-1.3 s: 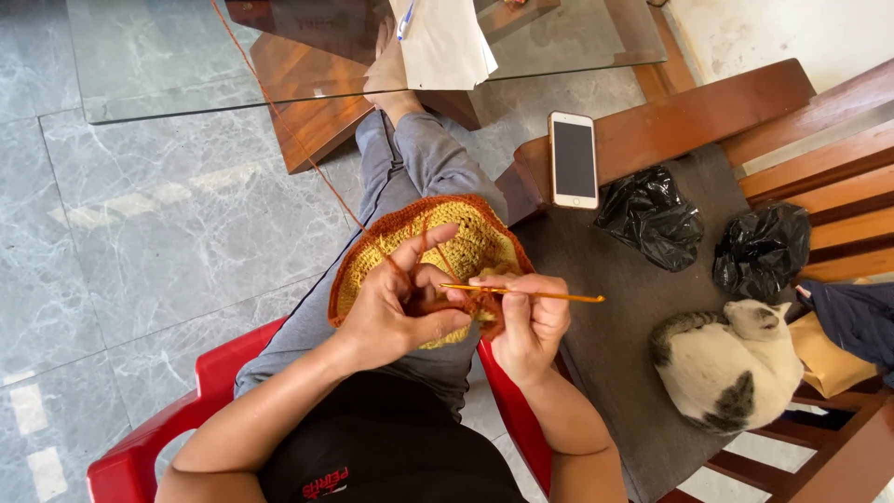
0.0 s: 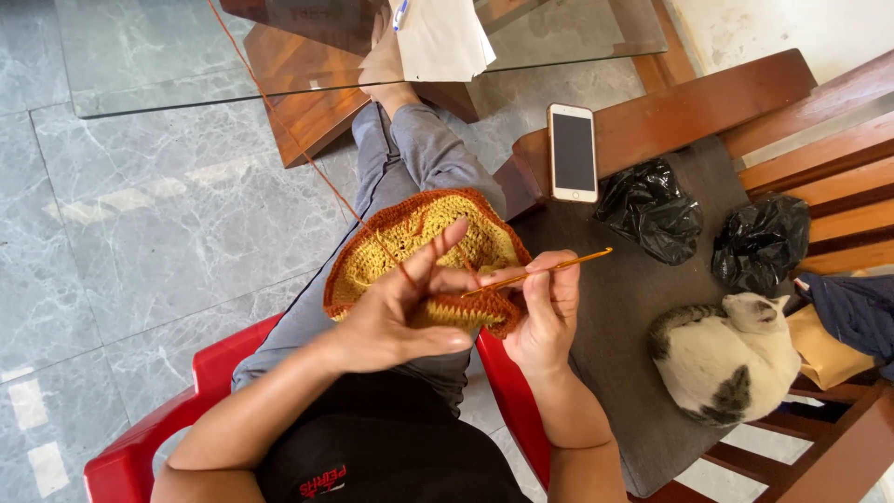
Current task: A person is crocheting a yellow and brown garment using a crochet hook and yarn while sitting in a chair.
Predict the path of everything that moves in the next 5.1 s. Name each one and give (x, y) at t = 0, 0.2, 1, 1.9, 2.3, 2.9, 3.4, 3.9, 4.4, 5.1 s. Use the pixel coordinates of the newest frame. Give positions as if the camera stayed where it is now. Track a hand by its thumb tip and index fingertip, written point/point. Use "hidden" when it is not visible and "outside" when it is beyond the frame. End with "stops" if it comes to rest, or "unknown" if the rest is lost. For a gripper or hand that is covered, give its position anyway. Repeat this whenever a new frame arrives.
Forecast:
orange crochet hook: (538, 271) (541, 269) (529, 340) (476, 319) (528, 340) (472, 306) (369, 358) (405, 330) (438, 303) (421, 345)
yellow and brown crochet piece: (423, 256) (425, 253) (429, 253) (424, 257) (420, 254) (392, 295) (297, 337) (338, 385) (354, 359) (357, 370)
brown yarn strand: (332, 189) (336, 183) (327, 187) (331, 182) (317, 194) (272, 211) (133, 255) (279, 239) (280, 229) (295, 227)
left hand: (468, 345)/(466, 222) (472, 314)/(461, 222) (456, 300)/(457, 242) (454, 315)/(451, 243) (448, 298)/(448, 254) (419, 324)/(421, 302) (277, 363)/(275, 354) (369, 329)/(374, 324) (381, 325)/(382, 264) (399, 332)/(373, 257)
right hand: (543, 274)/(537, 271) (546, 272)/(539, 271) (498, 320)/(508, 323) (470, 319)/(469, 327) (508, 329)/(514, 327) (454, 308)/(456, 309) (388, 373)/(373, 360) (418, 332)/(411, 312) (431, 303)/(425, 296) (403, 347)/(409, 338)

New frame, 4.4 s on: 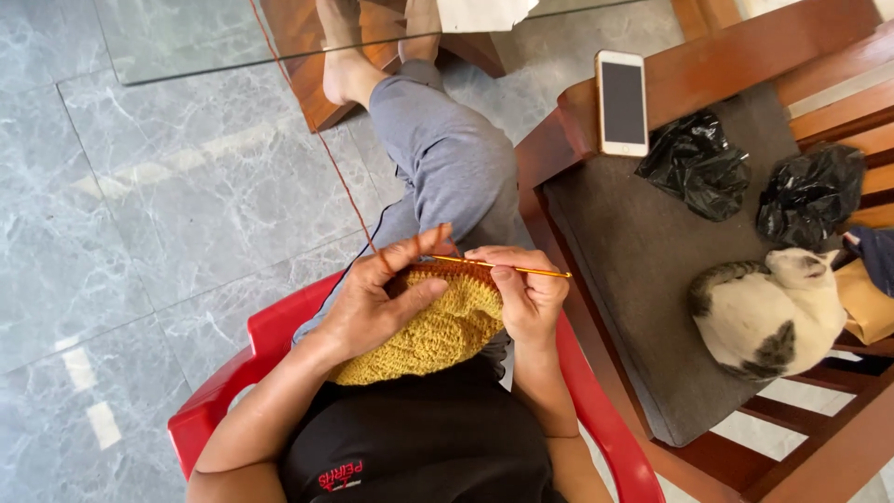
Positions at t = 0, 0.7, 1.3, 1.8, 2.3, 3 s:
orange crochet hook: (500, 265) (488, 306) (505, 302) (543, 299) (520, 287) (481, 312)
yellow and brown crochet piece: (423, 321) (427, 332) (419, 334) stops
brown yarn strand: (349, 196) (360, 194) stops
left hand: (448, 288)/(449, 228) (465, 295)/(436, 221) (452, 300)/(442, 240) (449, 301)/(445, 266) (430, 294)/(433, 274) (455, 294)/(432, 220)
right hand: (495, 266)/(487, 260) (472, 309)/(475, 301) (511, 301)/(507, 300) (561, 303)/(544, 300) (527, 284)/(523, 285) (466, 306)/(471, 309)

